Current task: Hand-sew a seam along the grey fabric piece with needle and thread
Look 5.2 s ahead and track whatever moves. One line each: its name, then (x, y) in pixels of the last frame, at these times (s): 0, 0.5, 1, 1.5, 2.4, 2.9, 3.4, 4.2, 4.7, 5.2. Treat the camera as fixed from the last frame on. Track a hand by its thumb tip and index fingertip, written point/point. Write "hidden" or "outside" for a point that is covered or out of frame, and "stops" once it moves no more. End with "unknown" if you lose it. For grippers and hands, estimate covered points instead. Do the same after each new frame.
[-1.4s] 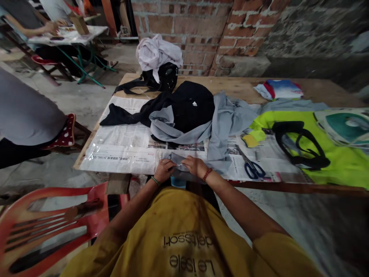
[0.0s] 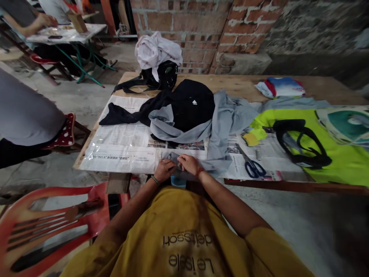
sewing needle with thread: (177, 159) (177, 160) (175, 160) (174, 160) (177, 157) (178, 157) (176, 159) (178, 161) (187, 150) (177, 164)
right hand: (176, 159)/(177, 163) (176, 159)/(176, 164) (175, 160)/(176, 165) (174, 160)/(176, 164) (175, 157)/(179, 163) (177, 158)/(180, 162) (175, 159)/(180, 164) (177, 159)/(177, 164) (186, 154)/(182, 155) (176, 163)/(176, 165)

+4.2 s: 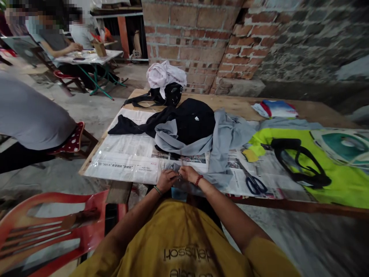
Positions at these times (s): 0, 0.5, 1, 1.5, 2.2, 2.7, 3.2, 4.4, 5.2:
sewing needle with thread: (179, 172) (189, 162) (178, 175) (178, 173) (178, 174) (178, 174) (178, 174) (176, 174) (187, 153)
right hand: (178, 171)/(179, 176) (188, 166)/(184, 166) (178, 175)/(177, 176) (179, 175)/(178, 178) (178, 174)/(177, 177) (178, 173)/(177, 178) (178, 174)/(177, 179) (176, 174)/(176, 179) (189, 145)/(193, 148)

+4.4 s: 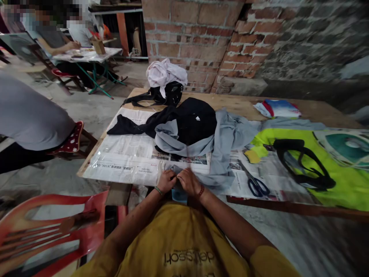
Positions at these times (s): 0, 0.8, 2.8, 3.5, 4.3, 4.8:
sewing needle with thread: (177, 176) (188, 155) (254, 213) (185, 184) stops
left hand: (174, 178)/(175, 180) (176, 178)/(176, 180) (174, 177)/(178, 177) (168, 187)/(175, 185) (178, 178)/(173, 181) (176, 176)/(173, 174)
right hand: (177, 175)/(177, 181) (191, 147)/(194, 149) (249, 206)/(242, 209) (184, 185)/(184, 186) stops

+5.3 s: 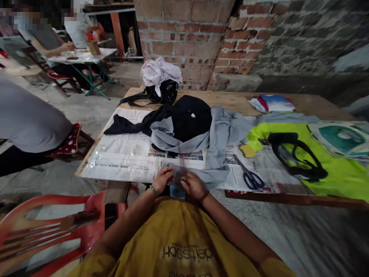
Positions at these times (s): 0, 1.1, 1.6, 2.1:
sewing needle with thread: (180, 178) (179, 172) stops
left hand: (175, 171)/(174, 171) (172, 176)/(170, 175) (176, 173)/(178, 164) (177, 173)/(178, 163)
right hand: (180, 181)/(179, 181) (179, 170)/(178, 174) stops

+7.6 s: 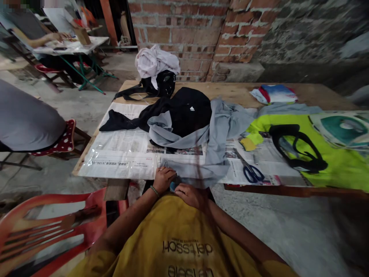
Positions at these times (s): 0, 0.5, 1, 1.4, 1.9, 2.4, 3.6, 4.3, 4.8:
sewing needle with thread: (175, 190) hidden hidden hidden hidden hidden (174, 164) (175, 166) (175, 168)
left hand: (172, 174)/(175, 175) (171, 176)/(174, 178) (166, 169)/(168, 169) (167, 164)/(168, 165) (168, 158)/(169, 159) (172, 162)/(170, 161) (170, 164)/(172, 162) (171, 166)/(175, 161) (172, 167)/(175, 168)
right hand: (175, 192)/(175, 197) (203, 185)/(203, 189) (233, 170)/(229, 169) (210, 169)/(209, 167) (209, 163)/(209, 166) (208, 162)/(210, 166) (175, 165)/(173, 167) (176, 168)/(175, 171) (175, 169)/(175, 172)

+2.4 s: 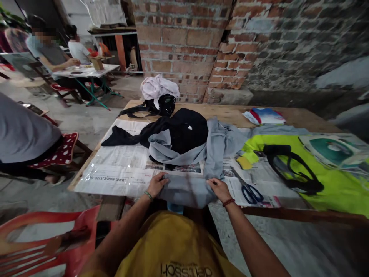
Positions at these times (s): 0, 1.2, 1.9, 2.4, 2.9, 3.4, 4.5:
sewing needle with thread: hidden (172, 181) (173, 183) (173, 185) (172, 185) (173, 183) (191, 191)
left hand: (170, 179)/(168, 177) (168, 181)/(169, 178) (168, 183)/(173, 178) (170, 184)/(173, 185) stops
right hand: (205, 179)/(207, 184) (173, 182)/(170, 184) (173, 185)/(172, 188) (172, 186)/(172, 190) (171, 188)/(171, 190) (173, 183)/(173, 189) (193, 186)/(195, 194)

